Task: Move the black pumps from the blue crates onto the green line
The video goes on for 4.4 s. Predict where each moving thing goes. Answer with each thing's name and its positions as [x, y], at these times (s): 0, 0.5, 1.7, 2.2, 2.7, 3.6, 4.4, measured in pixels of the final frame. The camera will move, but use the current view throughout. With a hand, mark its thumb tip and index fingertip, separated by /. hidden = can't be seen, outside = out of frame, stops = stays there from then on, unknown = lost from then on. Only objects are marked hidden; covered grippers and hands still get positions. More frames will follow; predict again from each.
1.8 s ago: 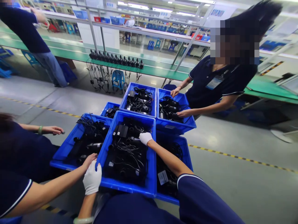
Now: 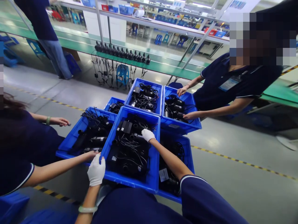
left hand: [101, 157]/[100, 152] [101, 156]/[99, 151] [101, 157]/[100, 152] [101, 157]/[100, 152] [101, 158]/[100, 151] [128, 177]/[128, 171] [121, 176]/[122, 174]
right hand: [143, 132]/[143, 133] [144, 133]/[144, 134] [142, 134]/[143, 134] [144, 134]/[144, 134] [144, 134]/[144, 135] [126, 170]/[126, 174] [136, 164]/[138, 158]

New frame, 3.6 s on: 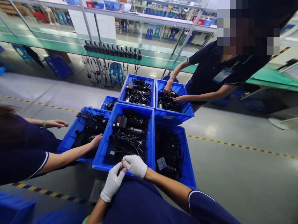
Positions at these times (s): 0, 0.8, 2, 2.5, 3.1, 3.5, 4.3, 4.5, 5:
left hand: [125, 166]/[126, 162] [118, 166]/[119, 165] [120, 159]/[120, 159] [120, 160]/[120, 160] stops
right hand: [123, 160]/[123, 164] [133, 155]/[134, 149] [136, 134]/[137, 133] [137, 137]/[137, 136] [141, 144]/[140, 145] [141, 141]/[141, 142] [139, 144]/[139, 144] stops

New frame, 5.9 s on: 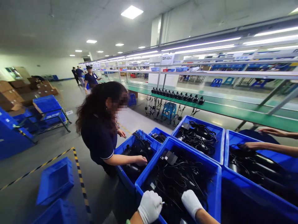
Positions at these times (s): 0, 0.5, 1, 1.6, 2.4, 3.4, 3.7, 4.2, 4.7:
right hand: [186, 195]/[186, 201] [188, 195]/[188, 200] [193, 198]/[192, 198] [187, 200]/[188, 200] [188, 200]/[188, 202] [186, 200]/[188, 202] [187, 202]/[189, 203] [186, 202]/[188, 201] [191, 203]/[193, 201]

